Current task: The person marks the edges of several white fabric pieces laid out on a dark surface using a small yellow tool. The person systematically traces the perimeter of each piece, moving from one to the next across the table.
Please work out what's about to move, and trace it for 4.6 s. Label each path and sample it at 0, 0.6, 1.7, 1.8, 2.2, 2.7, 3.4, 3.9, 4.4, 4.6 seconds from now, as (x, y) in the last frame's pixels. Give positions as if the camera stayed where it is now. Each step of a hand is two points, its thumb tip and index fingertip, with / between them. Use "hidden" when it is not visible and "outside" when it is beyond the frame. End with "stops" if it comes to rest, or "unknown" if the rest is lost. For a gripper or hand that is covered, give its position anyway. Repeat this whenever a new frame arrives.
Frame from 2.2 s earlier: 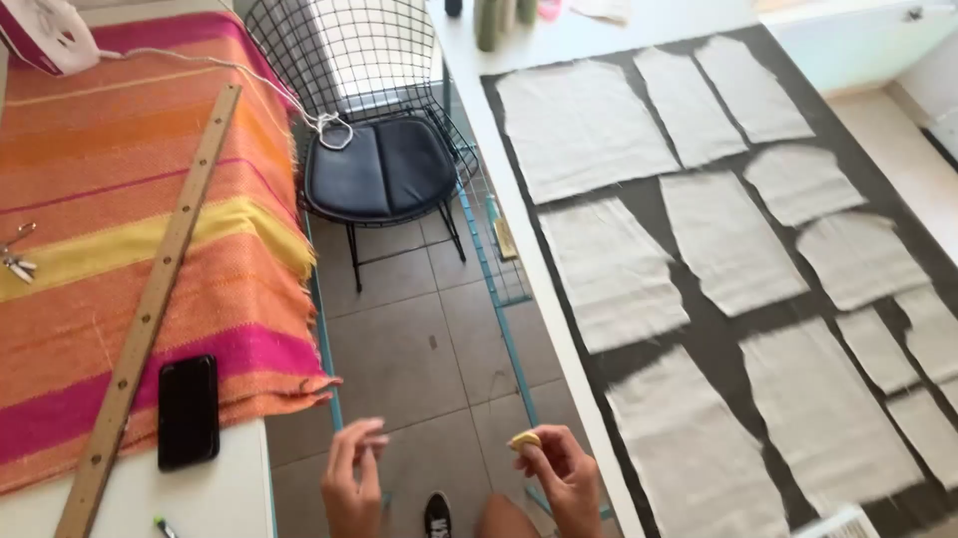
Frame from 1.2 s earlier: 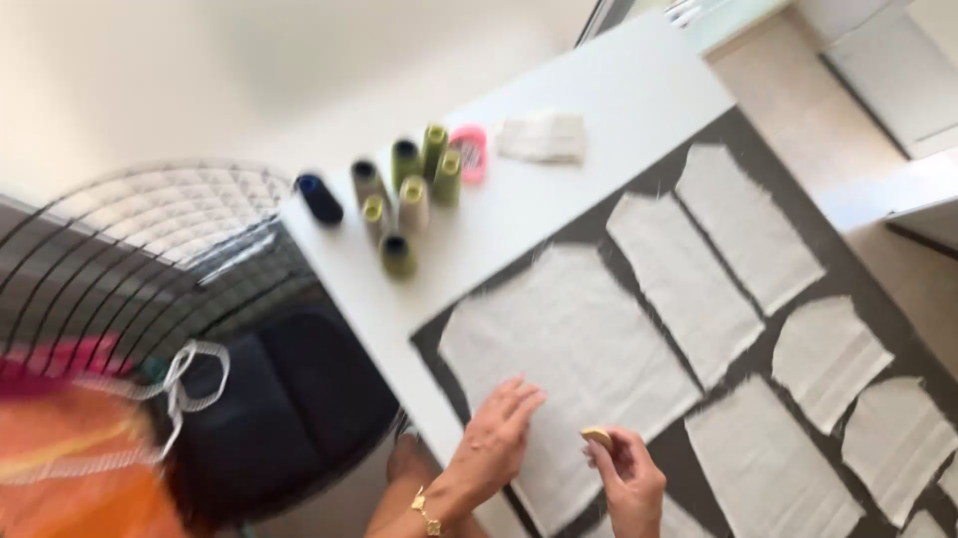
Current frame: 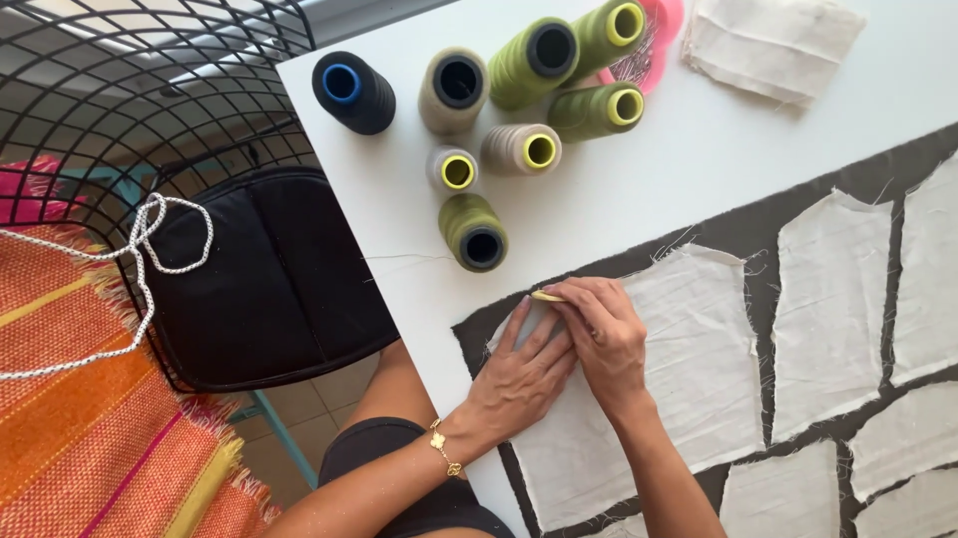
small yellow tailor's chalk: (548, 297) (562, 294) (610, 287) (625, 282) (645, 273) (654, 271) (657, 275) (692, 258) (697, 255) (721, 241)
left hand: (568, 361)/(583, 335) (565, 361)/(587, 324) (574, 361)/(599, 322) (574, 362)/(599, 321) (576, 362)/(602, 321) (576, 357)/(602, 321) (626, 346)/(643, 302) stops
right hand: (558, 295)/(550, 288) (575, 290)/(564, 284) (620, 283)/(611, 280) (635, 276)/(628, 273) (656, 268)/(651, 268) (663, 270)/(661, 261) (660, 267)/(659, 259) (697, 246)/(695, 242) (701, 242)/(700, 238) (724, 231)/(725, 222)

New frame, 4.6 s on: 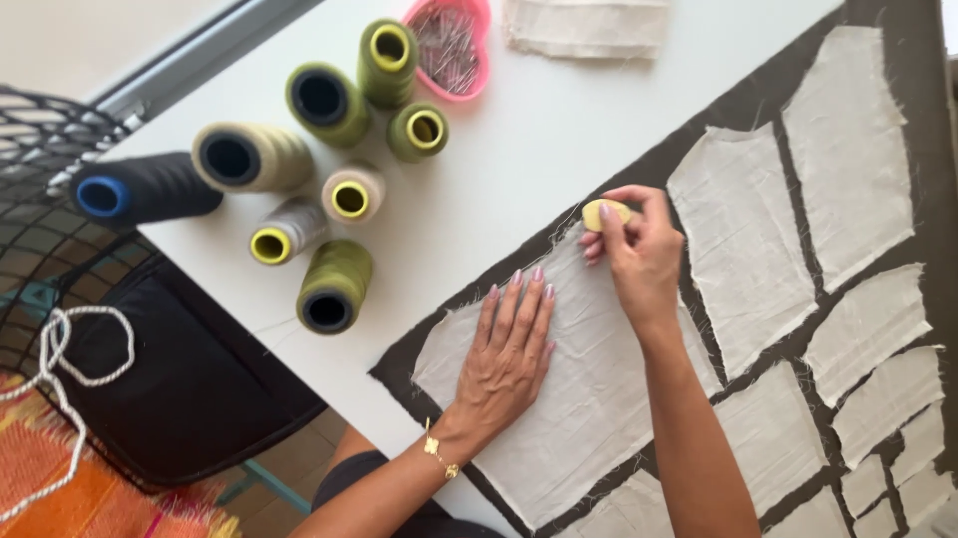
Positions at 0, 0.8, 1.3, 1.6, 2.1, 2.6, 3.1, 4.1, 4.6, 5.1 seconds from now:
small yellow tailor's chalk: (605, 215) (600, 221) (610, 225) (633, 221) (651, 223) (664, 228) (658, 224) (693, 270) (672, 270) (677, 281)
left hand: (550, 339)/(554, 290) (577, 289)/(581, 236) (578, 288)/(580, 236) (578, 289)/(580, 236) (579, 291)/(581, 238) (629, 291)/(646, 242) (627, 291)/(648, 239) (622, 292)/(655, 251) stops
right hand: (603, 206)/(605, 194) (609, 213)/(598, 213) (620, 217)/(610, 216) (641, 216)/(631, 214) (653, 219)/(650, 215) (655, 228)/(664, 223) (648, 224)/(656, 218) (683, 271)/(690, 261) (669, 274)/(670, 261) (675, 284)/(676, 274)

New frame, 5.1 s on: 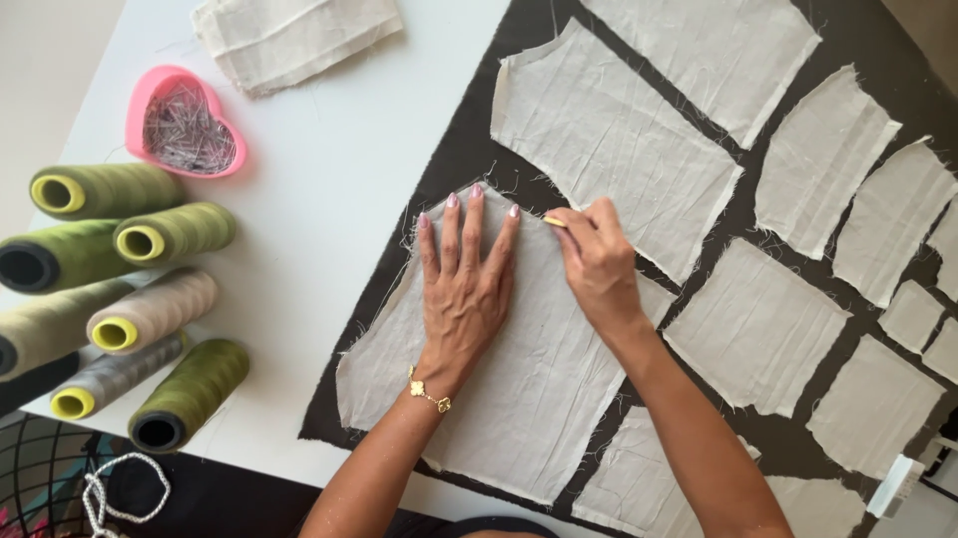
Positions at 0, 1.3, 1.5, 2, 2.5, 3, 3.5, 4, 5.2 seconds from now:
small yellow tailor's chalk: (555, 221) (582, 274) (592, 269) (591, 230) (610, 224) (599, 235) (612, 246) (610, 250) (626, 262)
left hand: (506, 256)/(517, 209) (544, 271)/(552, 227) (540, 276)/(555, 234) (544, 295)/(581, 251) (543, 294)/(582, 249) (541, 297)/(581, 250) (543, 295)/(587, 249) (541, 296)/(589, 252) (536, 297)/(589, 256)
right hand: (555, 225)/(550, 214) (563, 266)/(578, 268) (578, 263)/(587, 265) (589, 229)/(588, 223) (608, 226)/(609, 221) (594, 238)/(596, 232) (609, 247)/(609, 241) (608, 253)/(610, 247) (624, 265)/(627, 259)

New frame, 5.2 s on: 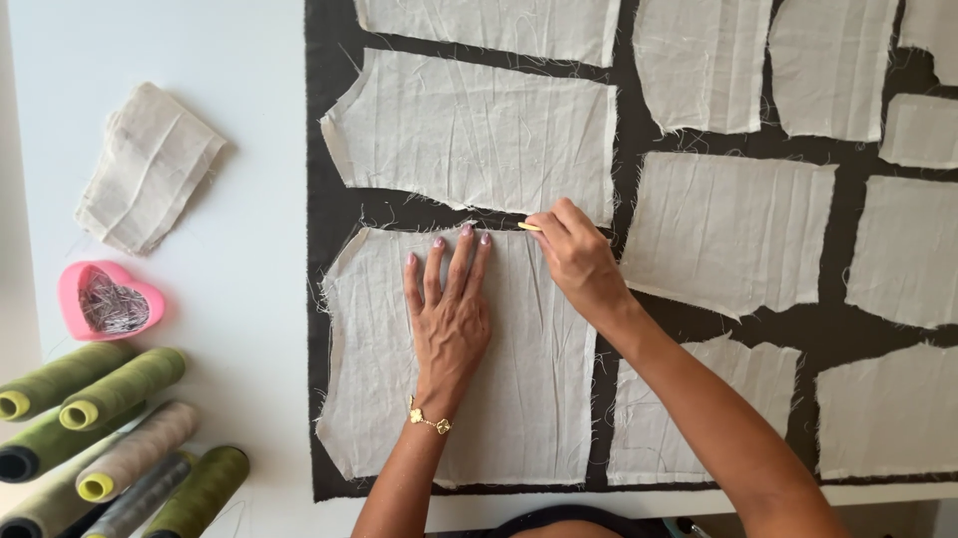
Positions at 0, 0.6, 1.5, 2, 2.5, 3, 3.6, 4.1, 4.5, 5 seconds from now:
small yellow tailor's chalk: (531, 227) (589, 232) (608, 234) (638, 244) (628, 241) (623, 253) (617, 290) (610, 327) (606, 340) (603, 376)
left hand: (463, 297)/(487, 240) (467, 296)/(488, 240) (468, 297)/(491, 241) (526, 304)/(562, 258) (578, 289)/(605, 244) (583, 287)/(606, 243) (598, 285)/(607, 243) (604, 287)/(607, 243) stops
right hand: (531, 231)/(530, 224) (588, 236)/(588, 233) (610, 239)/(606, 237) (639, 244)/(649, 227) (624, 241)/(635, 223) (620, 253)/(632, 236) (613, 292)/(624, 275) (607, 332)/(617, 314) (603, 346)/(613, 329) (600, 382)/(609, 366)

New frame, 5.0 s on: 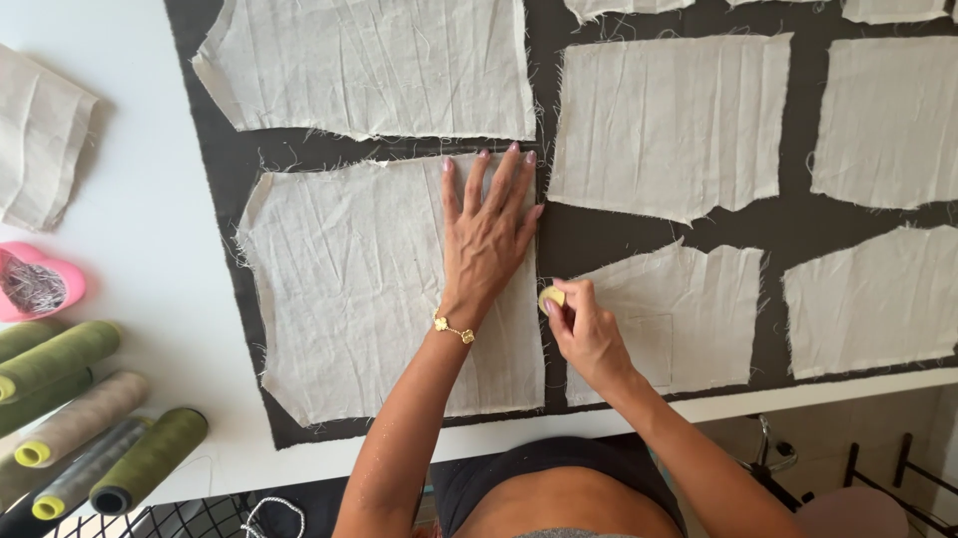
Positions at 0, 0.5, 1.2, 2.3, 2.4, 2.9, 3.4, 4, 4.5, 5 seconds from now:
small yellow tailor's chalk: (552, 299) (554, 315) (556, 373) (276, 402) (277, 408) (281, 413) (266, 408) (209, 371) (242, 390) (207, 419)
left hand: (542, 207)/(533, 157) (541, 207)/(532, 158) (541, 210)/(531, 160) (336, 451)/(302, 428) (329, 461)/(298, 438) (316, 469)/(300, 437) (320, 467)/(302, 436) (317, 466)/(294, 440) (302, 425)/(267, 401) (292, 438)/(261, 415)
right hand: (549, 306)/(558, 289) (549, 322)/(559, 306) (552, 381)/(559, 365) (267, 412)/(267, 387) (270, 417)/(268, 392) (275, 422)/(275, 399) (260, 417)/(263, 394) (210, 380)/(199, 361) (245, 381)/(231, 389) (210, 412)/(196, 422)

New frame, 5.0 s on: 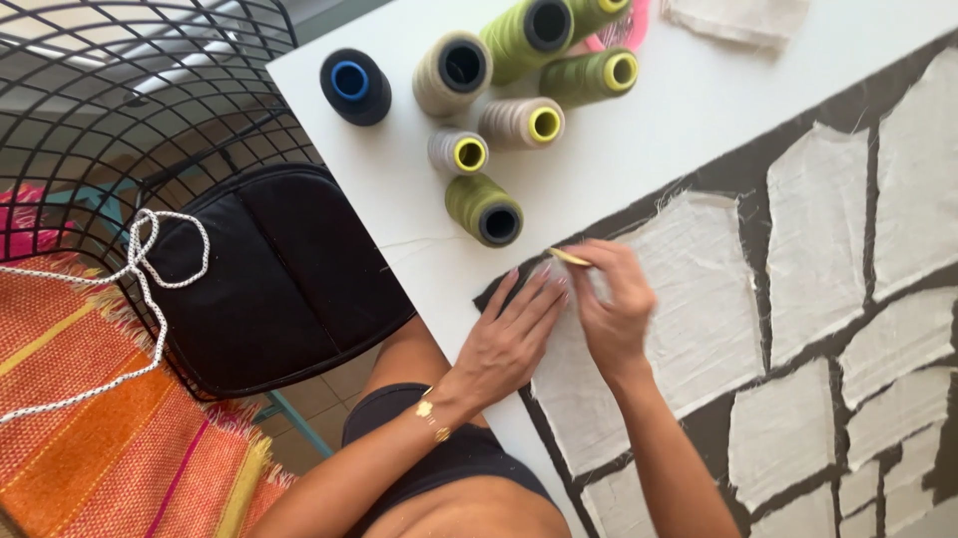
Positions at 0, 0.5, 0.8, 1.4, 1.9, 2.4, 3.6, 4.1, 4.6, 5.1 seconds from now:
small yellow tailor's chalk: (569, 257) (542, 289) (538, 289) (513, 319) (522, 324) (520, 326) (529, 326) (530, 332) (536, 350) (537, 351)
left hand: (543, 326)/(567, 294) (529, 256)/(549, 262) (531, 264)/(541, 265) (533, 257)/(539, 265) (507, 290)/(520, 295) (482, 350)/(495, 342) (490, 348)/(509, 333) (490, 342)/(508, 322) (488, 346)/(519, 323) (486, 342)/(518, 324)
right hand: (572, 254)/(567, 251) (533, 299)/(560, 278) (532, 297)/(557, 283) (510, 325)/(531, 308) (515, 330)/(525, 321) (516, 327)/(527, 321) (517, 330)/(533, 322) (523, 335)/(536, 330) (529, 352)/(543, 347) (532, 352)/(545, 349)

